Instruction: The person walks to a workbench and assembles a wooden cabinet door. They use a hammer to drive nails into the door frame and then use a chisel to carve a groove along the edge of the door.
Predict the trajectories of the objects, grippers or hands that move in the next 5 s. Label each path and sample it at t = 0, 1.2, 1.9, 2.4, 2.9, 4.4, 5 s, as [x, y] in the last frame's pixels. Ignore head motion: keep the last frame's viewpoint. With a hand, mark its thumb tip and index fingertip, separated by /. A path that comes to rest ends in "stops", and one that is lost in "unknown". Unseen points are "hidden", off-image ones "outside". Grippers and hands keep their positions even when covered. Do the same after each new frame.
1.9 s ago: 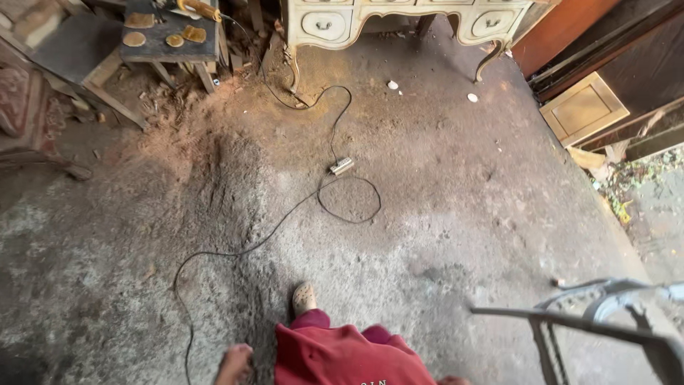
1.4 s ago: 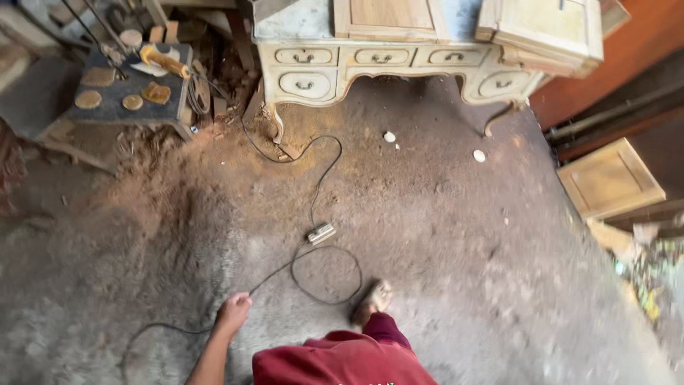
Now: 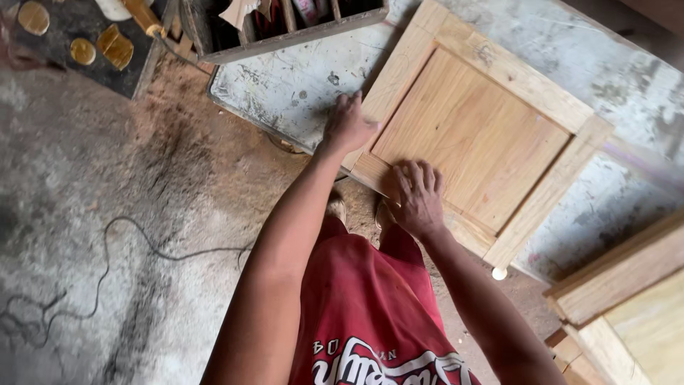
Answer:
light wooden cabinet door: [473, 139] [475, 120] [475, 138] [488, 144] [477, 144] [468, 139] [468, 139]
claw hammer with wooden handle: hidden hidden outside hidden hidden [432, 103] [432, 102]
left hand: [377, 125]/[354, 91] [375, 136]/[359, 94] [378, 134]/[359, 88] [374, 137]/[357, 95] [380, 139]/[360, 97] outside [278, 19]/[281, 30]
right hand: [386, 203]/[397, 167] [384, 194]/[397, 163] [506, 184]/[516, 172] unknown

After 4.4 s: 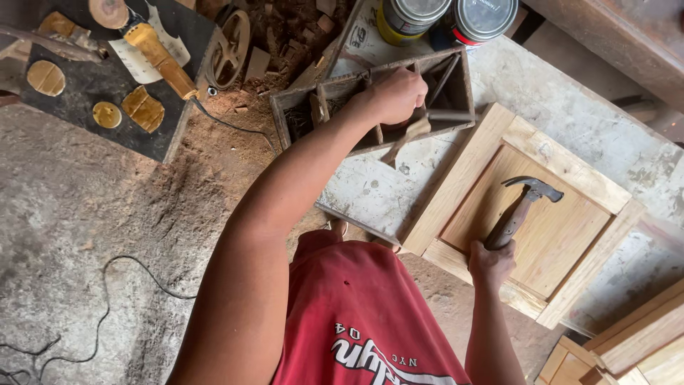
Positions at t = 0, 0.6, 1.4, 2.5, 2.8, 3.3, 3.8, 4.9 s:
claw hammer with wooden handle: [518, 212] [521, 213] [532, 223] [613, 195] [615, 177] [612, 142] [604, 151] [613, 152]
left hand: [414, 98]/[418, 102] [359, 120]/[358, 127] [401, 155]/[403, 154] [513, 123]/[516, 121] [515, 122]/[520, 118] [513, 122]/[523, 105] [501, 133]/[512, 114] [536, 146]/[477, 119]
right hand: [480, 246]/[497, 245] [482, 244]/[498, 242] [484, 245]/[499, 245] [563, 218]/[576, 214] [560, 198]/[582, 176] [569, 168]/[581, 127] [563, 169]/[581, 138] [567, 171]/[582, 148]

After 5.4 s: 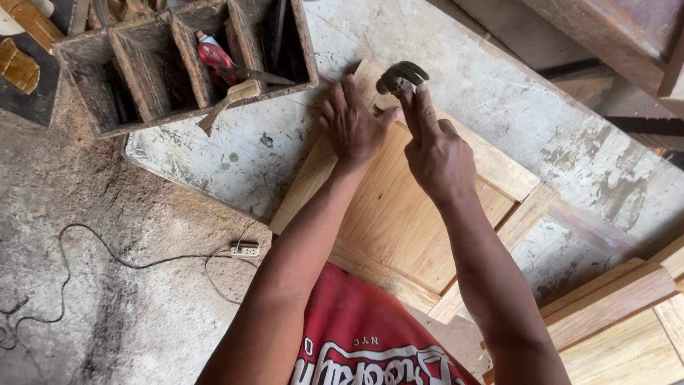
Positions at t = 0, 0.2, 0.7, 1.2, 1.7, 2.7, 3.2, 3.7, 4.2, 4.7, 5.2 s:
claw hammer with wooden handle: [413, 111] [436, 89] [411, 116] [409, 124] [402, 253] [410, 243] [527, 289] [556, 279] [567, 269] [575, 239] [567, 264]
left hand: [401, 111]/[344, 77] [401, 110]/[344, 74] [403, 108]/[346, 74] [393, 120]/[349, 88] [166, 85]/[172, 83] [183, 97]/[183, 90] [514, 192]/[519, 189] [543, 192]/[551, 191] [544, 195]/[552, 195] [539, 195]/[561, 183] [527, 200]/[551, 179]
right hand: [430, 132]/[427, 82] [434, 119]/[437, 68] [419, 140]/[411, 94] [406, 166]/[409, 116] [383, 254]/[419, 232] [391, 256]/[428, 234] [506, 289]/[546, 271] [542, 284]/[576, 263] [550, 275]/[589, 256] [566, 256]/[605, 229] [553, 264]/[592, 242]

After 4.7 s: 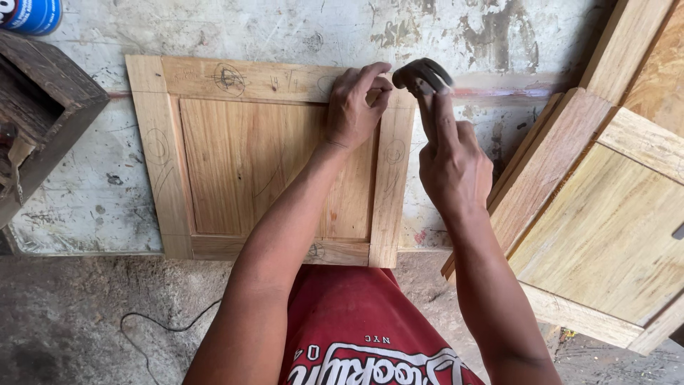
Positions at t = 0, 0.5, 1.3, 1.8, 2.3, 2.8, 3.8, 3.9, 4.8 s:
claw hammer with wooden handle: [433, 118] [440, 150] [432, 141] [432, 136] [448, 109] [428, 121] [441, 128] [435, 133] [437, 159]
left hand: [388, 90]/[388, 64] [378, 102]/[378, 65] [376, 120]/[362, 66] [401, 137]/[359, 66] [404, 138]/[359, 66] [404, 140]/[363, 66] [398, 128]/[362, 55] [398, 137]/[359, 67] [377, 170]/[346, 82]
right hand: [442, 141]/[447, 89] [428, 157]/[451, 111] [412, 147]/[436, 135] [411, 144]/[436, 133] [448, 135]/[465, 89] [438, 135]/[441, 84] [426, 139]/[442, 85] [429, 141]/[437, 90] [440, 162]/[429, 149]

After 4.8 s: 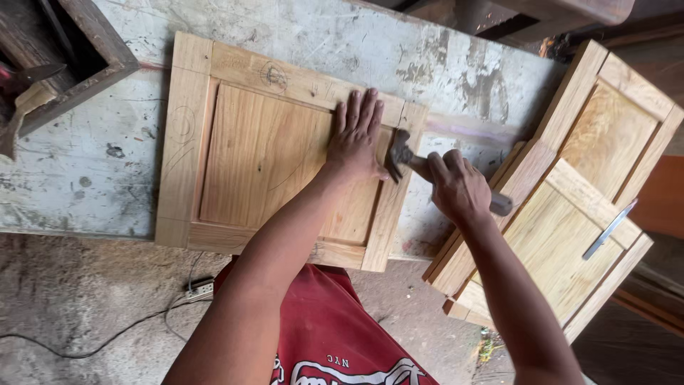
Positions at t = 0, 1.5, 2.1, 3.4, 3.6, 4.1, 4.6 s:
claw hammer with wooden handle: [438, 173] [437, 148] [385, 241] [350, 266] [348, 265] [350, 263] [372, 284]
left hand: [386, 177]/[376, 98] [384, 175]/[373, 97] [218, 175]/[224, 158] outside outside [37, 199]/[46, 202] [137, 236]/[124, 203]
right hand: [440, 176]/[433, 165] [425, 159]/[440, 135] [371, 258]/[388, 236] [332, 263]/[361, 254] [333, 263]/[360, 255] [338, 268]/[356, 260] [356, 279]/[375, 268]

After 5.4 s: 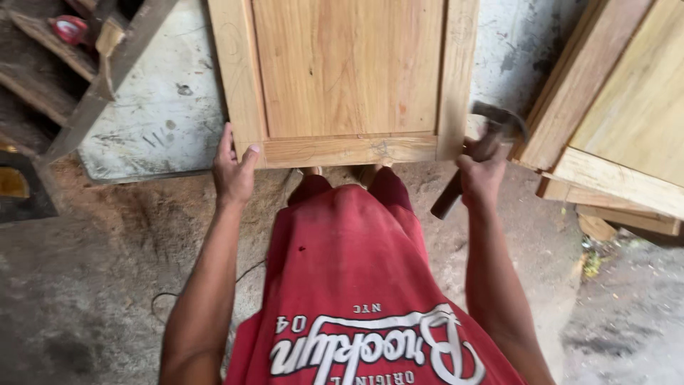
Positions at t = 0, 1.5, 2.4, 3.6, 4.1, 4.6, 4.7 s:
light wooden cabinet door: [351, 59] [341, 34] [308, 56] stops
claw hammer with wooden handle: [476, 158] [491, 145] [337, 171] [271, 137] [302, 132] [309, 128] [291, 130]
left hand: [257, 145]/[228, 123] [223, 136]/[211, 121] [246, 125]/[243, 124] [256, 128]/[242, 115] [285, 151]/[228, 117] [284, 144]/[227, 115] [284, 144]/[228, 114]
right hand: [463, 155]/[483, 134] [473, 137]/[492, 117] [328, 187]/[334, 170] [287, 151]/[255, 125] [305, 144]/[283, 112] [321, 147]/[302, 112] [304, 148]/[280, 120]

